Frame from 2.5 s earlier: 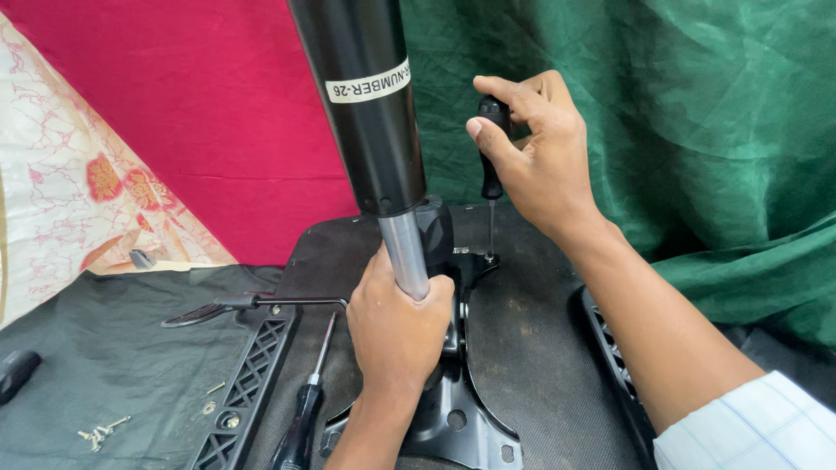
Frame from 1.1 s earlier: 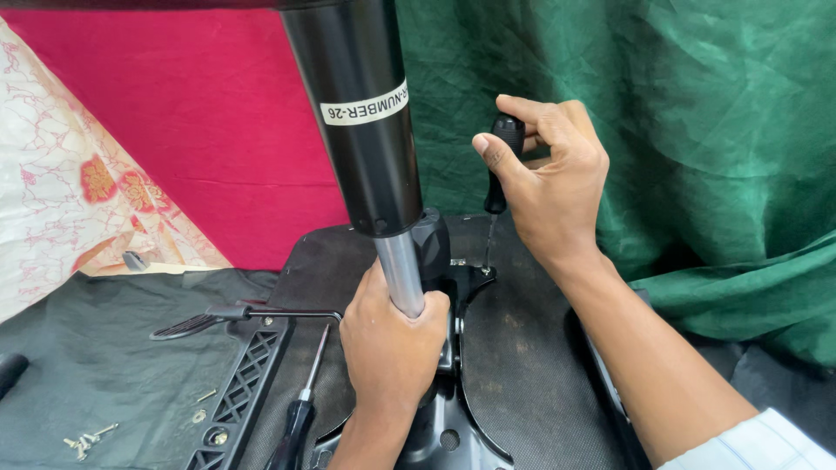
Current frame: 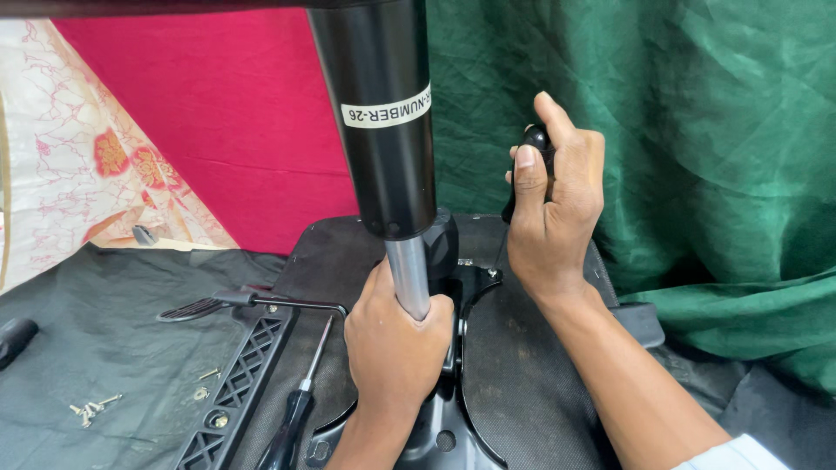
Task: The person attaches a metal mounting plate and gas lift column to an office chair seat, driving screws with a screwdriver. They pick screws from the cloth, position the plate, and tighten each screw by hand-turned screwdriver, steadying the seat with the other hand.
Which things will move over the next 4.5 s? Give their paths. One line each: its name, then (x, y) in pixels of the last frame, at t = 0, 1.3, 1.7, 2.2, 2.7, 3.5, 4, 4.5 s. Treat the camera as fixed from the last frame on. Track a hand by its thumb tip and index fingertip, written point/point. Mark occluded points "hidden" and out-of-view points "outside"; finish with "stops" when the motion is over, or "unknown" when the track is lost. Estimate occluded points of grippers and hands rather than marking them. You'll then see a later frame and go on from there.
black-handled screwdriver: (513, 202) (520, 196) (521, 193) (503, 185) (506, 186) (511, 190) (501, 188) (500, 191)
right hand: (521, 147)/(529, 108) (518, 136)/(542, 103) (531, 132)/(537, 96) (510, 122)/(506, 91) (510, 120)/(512, 91) (517, 122)/(520, 88) (509, 119)/(499, 88) (512, 127)/(496, 98)

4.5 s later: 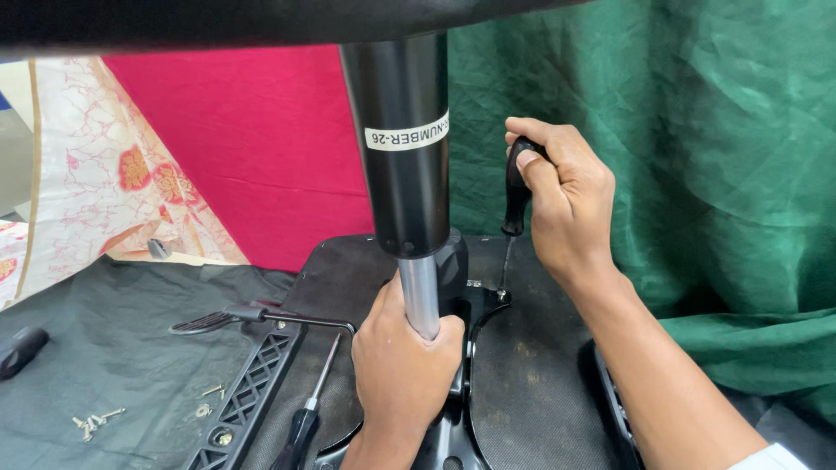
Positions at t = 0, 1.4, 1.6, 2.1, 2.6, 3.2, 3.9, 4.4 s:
left hand: (442, 318)/(414, 263) (441, 317)/(424, 299) (442, 315)/(424, 293) (441, 314)/(423, 296) (443, 316)/(425, 299) (441, 314)/(423, 293) (444, 315)/(423, 284) (442, 315)/(423, 292)
right hand: (527, 153)/(513, 125) (526, 148)/(534, 125) (538, 145)/(537, 129) (537, 151)/(543, 125) (535, 152)/(543, 120) (508, 157)/(523, 129) (506, 158)/(534, 129) (512, 154)/(543, 126)

